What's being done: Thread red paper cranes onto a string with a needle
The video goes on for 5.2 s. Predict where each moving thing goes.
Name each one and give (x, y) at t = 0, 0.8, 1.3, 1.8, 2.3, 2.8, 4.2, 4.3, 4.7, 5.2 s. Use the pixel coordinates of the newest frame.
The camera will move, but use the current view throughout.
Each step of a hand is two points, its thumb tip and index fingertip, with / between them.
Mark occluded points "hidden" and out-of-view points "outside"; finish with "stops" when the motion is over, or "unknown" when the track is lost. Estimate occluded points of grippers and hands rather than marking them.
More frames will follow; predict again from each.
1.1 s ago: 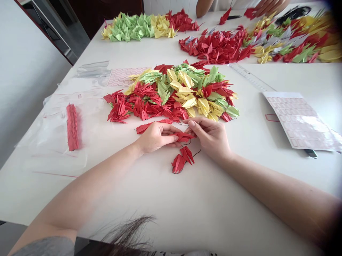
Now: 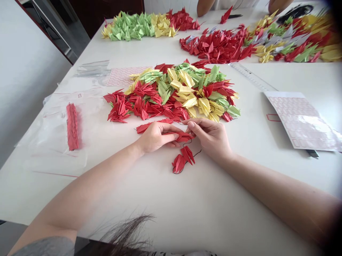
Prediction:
red paper crane: (182, 137) (180, 132) (178, 130) (180, 132) (179, 134) (180, 132) (177, 133) (178, 134) (177, 135) (177, 139)
long metal needle: (185, 128) (194, 129) hidden hidden hidden hidden (190, 123) (190, 123) (190, 124) (188, 134)
black string: (187, 143) (188, 134) (185, 140) (185, 141) (184, 143) (184, 143) (186, 136) (186, 137) stops
left hand: (182, 136)/(185, 133) (179, 134)/(179, 132) (182, 132)/(178, 129) (183, 134)/(179, 133) (185, 134)/(180, 137) (186, 141)/(180, 134) (185, 135)/(180, 133) (185, 137)/(180, 134) (183, 137)/(181, 134) (178, 140)/(180, 139)
right hand: (188, 122)/(182, 125) (215, 107)/(200, 119) (179, 130)/(183, 130) (178, 134)/(182, 139) (177, 135)/(188, 143) (178, 134)/(186, 139) (206, 109)/(194, 117) (209, 108)/(197, 116) (206, 109)/(196, 119) (196, 120)/(189, 131)

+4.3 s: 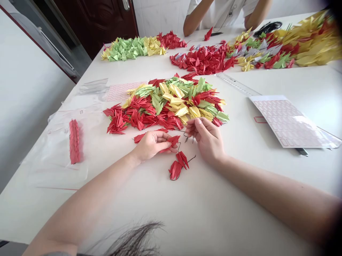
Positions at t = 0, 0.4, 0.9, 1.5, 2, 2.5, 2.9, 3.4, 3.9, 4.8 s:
red paper crane: (172, 142) (171, 142) (172, 146) (172, 146) (174, 147) (175, 147) (176, 148) (176, 149) stops
long metal needle: (182, 132) (182, 132) (180, 142) (180, 139) (180, 139) (178, 138) stops
black string: (180, 144) (180, 144) (180, 146) (179, 147) (180, 148) hidden hidden hidden hidden (184, 152)
left hand: (179, 144)/(174, 142) (177, 145)/(176, 142) (173, 148)/(175, 146) (173, 146)/(177, 145) (172, 151)/(177, 145) (173, 151)/(177, 145) (175, 151)/(177, 145) (174, 153)/(177, 146) (172, 150)/(176, 145) (179, 158)/(178, 147)
right hand: (196, 117)/(188, 125) (193, 118)/(187, 127) (184, 129)/(182, 138) (181, 129)/(179, 140) (179, 129)/(180, 135) (178, 130)/(179, 135) (176, 131)/(176, 135) stops

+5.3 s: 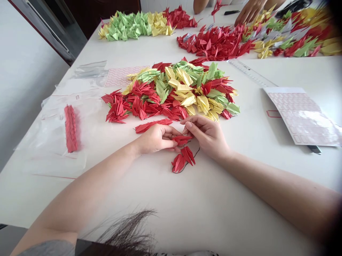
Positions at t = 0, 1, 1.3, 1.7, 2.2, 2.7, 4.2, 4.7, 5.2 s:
red paper crane: (181, 140) (181, 140) (179, 140) (178, 137) (175, 132) (177, 133) (177, 135) stops
long metal needle: (184, 130) (184, 130) (184, 130) (196, 126) hidden hidden hidden hidden hidden
black string: (189, 143) (189, 142) (189, 142) (189, 136) (181, 142) (182, 141) (182, 142) (184, 140) (188, 140)
left hand: (181, 147)/(184, 139) (177, 145)/(183, 138) (178, 139)/(182, 137) (186, 138)/(178, 137) (181, 124)/(173, 135) (183, 140)/(177, 136) (181, 132)/(176, 139) (183, 131)/(178, 136) (179, 140)/(182, 127)
right hand: (184, 121)/(182, 125) (184, 122)/(181, 125) (184, 122)/(181, 126) (222, 102)/(212, 111) (175, 134)/(184, 138) (178, 136)/(187, 138) (176, 138)/(187, 141) (183, 127)/(185, 133) (185, 126)/(187, 134)

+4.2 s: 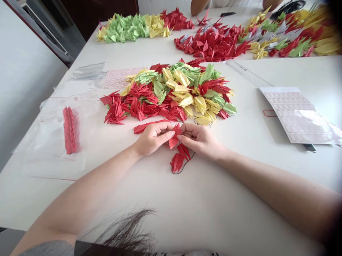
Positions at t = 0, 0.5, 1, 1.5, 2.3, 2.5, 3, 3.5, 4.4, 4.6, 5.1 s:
long metal needle: hidden hidden hidden hidden hidden hidden (185, 124) (183, 122) (183, 128) (182, 131) (183, 128)
black string: (180, 142) (181, 141) (185, 140) (186, 143) (182, 140) (181, 140) (183, 137) (177, 135) stops
left hand: (178, 133)/(174, 140) (181, 132)/(176, 136) (177, 140)/(180, 128) (176, 140)/(184, 142) (186, 145)/(178, 140) (185, 139)/(175, 137) (183, 132)/(176, 139) (180, 131)/(176, 131) (184, 133)/(175, 136) (185, 135)/(177, 137) (184, 136)/(177, 135)
right hand: (174, 138)/(185, 141) (180, 128)/(183, 133) (182, 126)/(185, 135) (178, 126)/(183, 134) (178, 127)/(183, 136) (177, 128)/(180, 136) (191, 113)/(190, 128) (194, 123)/(184, 124) (185, 129)/(189, 139) (183, 133)/(190, 142) (183, 129)/(191, 140)

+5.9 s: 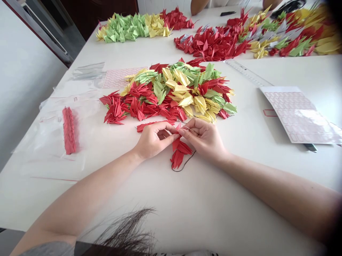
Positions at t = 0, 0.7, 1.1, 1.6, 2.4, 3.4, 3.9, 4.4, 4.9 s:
red paper crane: (176, 135) (176, 135) (174, 129) (170, 125) (171, 125) (171, 128) stops
long metal needle: (185, 129) (185, 125) (183, 123) (182, 122) (182, 124) (179, 126) stops
black string: (181, 138) (185, 134) (176, 136) (175, 132) (177, 135) stops
left hand: (182, 138)/(179, 134) (178, 132)/(175, 135) (178, 133)/(175, 129) (172, 127)/(172, 124) (173, 126)/(171, 122) (178, 132)/(174, 125) (179, 134)/(173, 127) stops
right hand: (176, 129)/(184, 134) (188, 118)/(188, 127) (190, 116)/(188, 118) (189, 119)/(186, 121) (188, 118)/(190, 121) (188, 120)/(185, 121) stops

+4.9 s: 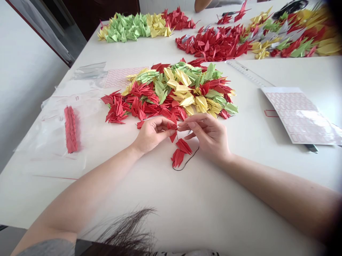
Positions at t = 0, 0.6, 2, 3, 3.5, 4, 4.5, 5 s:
red paper crane: (173, 129) (172, 129) (173, 130) (172, 126) (173, 125) (174, 123) (180, 133) (180, 133)
long metal needle: (181, 127) (184, 123) (212, 142) stops
black string: (178, 134) (178, 132) (188, 126) stops
left hand: (181, 135)/(175, 127) (178, 121)/(174, 131) (178, 124)/(172, 133) (174, 124)/(172, 125) (170, 133)/(174, 124) (180, 134)/(175, 126) (184, 139)/(182, 136) (182, 139)/(180, 124)

